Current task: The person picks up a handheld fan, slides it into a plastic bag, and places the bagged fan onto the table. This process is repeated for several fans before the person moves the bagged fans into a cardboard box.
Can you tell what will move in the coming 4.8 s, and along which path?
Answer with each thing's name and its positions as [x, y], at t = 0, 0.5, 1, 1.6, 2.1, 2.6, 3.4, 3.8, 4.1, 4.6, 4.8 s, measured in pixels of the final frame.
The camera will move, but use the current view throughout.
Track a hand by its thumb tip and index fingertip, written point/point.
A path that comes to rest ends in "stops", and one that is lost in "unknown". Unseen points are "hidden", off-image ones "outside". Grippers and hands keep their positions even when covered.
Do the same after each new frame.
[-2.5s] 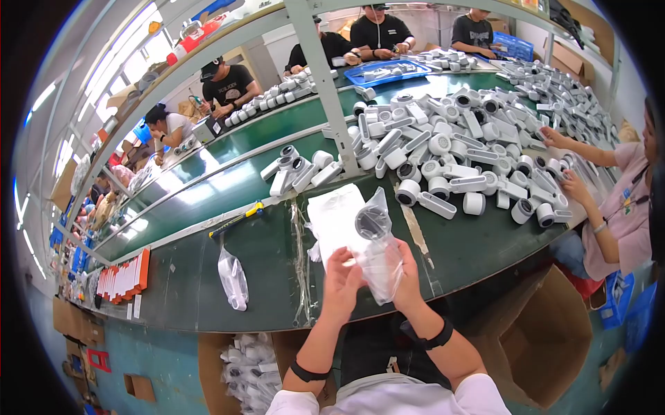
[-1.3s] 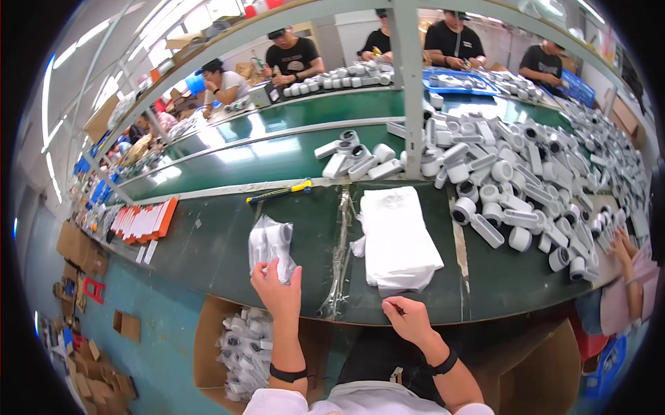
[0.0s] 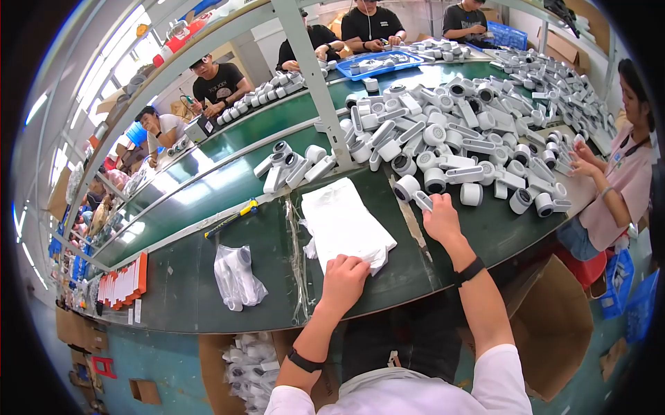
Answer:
white handheld fan: [415, 195] [412, 230] [407, 239] [401, 228] [397, 222] [395, 213] [410, 258] [377, 285] [377, 279] [366, 274] [368, 263]
left hand: [367, 271]/[367, 266] [362, 260]/[363, 256] [359, 257]/[361, 250] [336, 239]/[336, 230] [340, 236]/[341, 227] [350, 239]/[348, 230] [347, 244]/[350, 227] [359, 242]/[353, 230] [356, 249]/[353, 230] [356, 251]/[363, 246] [359, 253]/[365, 245]
right hand: [427, 210]/[432, 199] [407, 259]/[408, 244] [387, 269]/[401, 247] [388, 256]/[406, 238] [376, 253]/[405, 225] [383, 239]/[404, 214] [403, 282]/[408, 261] [394, 303]/[394, 252] [392, 293]/[400, 240] [382, 286]/[375, 251] [375, 278]/[375, 248]

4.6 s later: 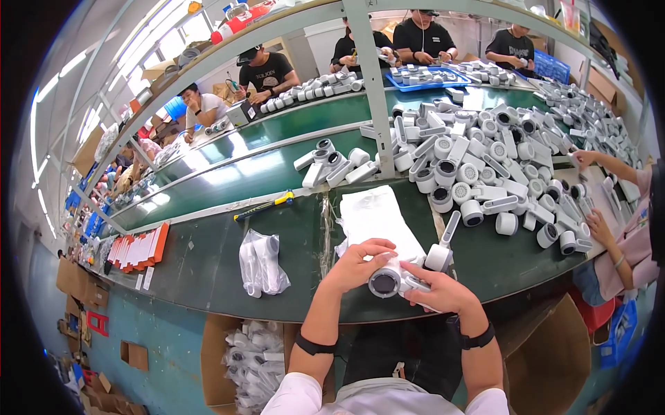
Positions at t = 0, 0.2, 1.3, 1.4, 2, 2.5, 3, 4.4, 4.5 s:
white handheld fan: [396, 281] [399, 271] [385, 255] [384, 254] [283, 250] [285, 259] stops
white handheld fan: [443, 246] [443, 246] [443, 246] [443, 246] [443, 246] [443, 246] [446, 244] [429, 242] [433, 242]
clear plastic bag: [389, 270] [391, 269] [389, 260] [388, 261] [286, 253] [286, 261] [289, 265] stops
left hand: [389, 258]/[397, 254] [392, 260]/[399, 253] [387, 280]/[383, 259] [383, 280]/[383, 261] [292, 279]/[273, 261] [282, 283]/[266, 268] [384, 295]/[382, 279] [383, 255]/[383, 251] [378, 251]/[377, 248]
right hand: [407, 296]/[405, 261] [401, 287]/[406, 259] [406, 263]/[406, 255] [409, 262]/[410, 254] [399, 299]/[397, 292] [397, 301]/[397, 296] [455, 242]/[445, 228] [403, 260]/[424, 247] [408, 260]/[429, 247]

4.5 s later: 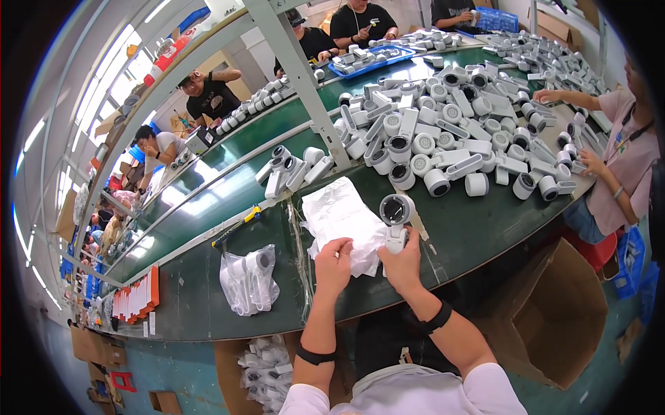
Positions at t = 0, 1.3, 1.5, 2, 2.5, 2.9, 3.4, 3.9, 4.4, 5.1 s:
white handheld fan: [396, 224] [382, 275] [379, 264] [370, 268] [369, 242] [378, 229] [353, 247] [264, 265] [219, 298] [221, 295]
clear plastic bag: [361, 248] [366, 247] [368, 259] [365, 263] [365, 250] [376, 234] [355, 252] [272, 265] [218, 298] [220, 296]
left hand: [348, 244]/[348, 241] [354, 256]/[356, 238] [349, 258]/[353, 242] [345, 256]/[351, 246] [362, 262]/[364, 251] [375, 282]/[370, 265] [358, 276]/[355, 256] [287, 289]/[271, 272] [226, 313]/[216, 315] [224, 319]/[217, 313]
right hand: [380, 247]/[400, 228] [395, 284]/[393, 236] [390, 279]/[384, 242] [385, 276]/[373, 238] [375, 258]/[379, 231] [378, 239]/[389, 219] [374, 245]/[371, 236] [371, 294]/[367, 289] [373, 297]/[373, 294] [375, 296]/[376, 294]

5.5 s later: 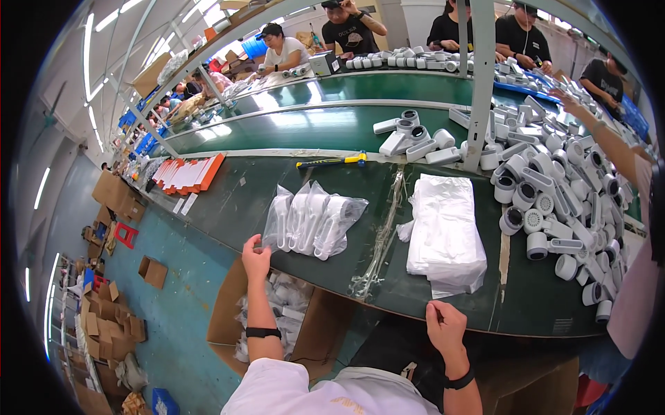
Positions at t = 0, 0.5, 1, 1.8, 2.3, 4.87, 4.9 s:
white handheld fan: [552, 246] [552, 246] [552, 246] [552, 246] [552, 246] [468, 307] [463, 310]
left hand: [267, 247]/[260, 236] [279, 238]/[276, 233] [262, 238]/[255, 231] [268, 252]/[264, 246] [371, 270]/[371, 259] [456, 243]/[460, 245] [458, 245]/[462, 246]
right hand: [430, 306]/[431, 304] [429, 306]/[431, 304] [429, 306]/[430, 306] [429, 306]/[430, 305] [528, 265]/[536, 256] [468, 319]/[489, 282] [466, 322]/[490, 278]

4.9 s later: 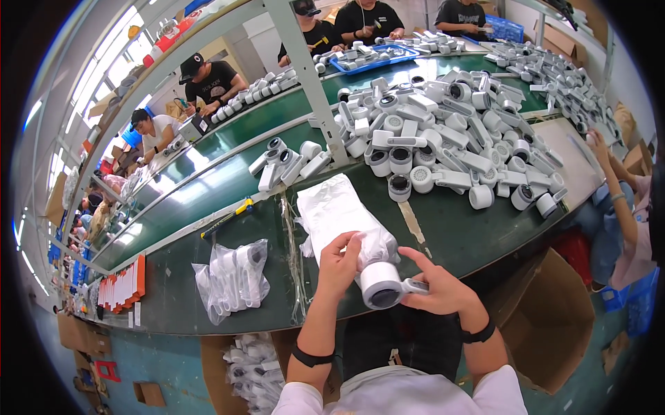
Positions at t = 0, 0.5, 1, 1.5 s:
white handheld fan: [394, 286] [378, 264] [374, 243] [368, 239]
left hand: [357, 236]/[363, 234] [351, 248]/[359, 247] [388, 275]/[387, 270] [361, 268]/[358, 253]
right hand: [403, 294]/[403, 246] [385, 278]/[378, 250] [377, 257]/[390, 227] [371, 253]/[374, 235]

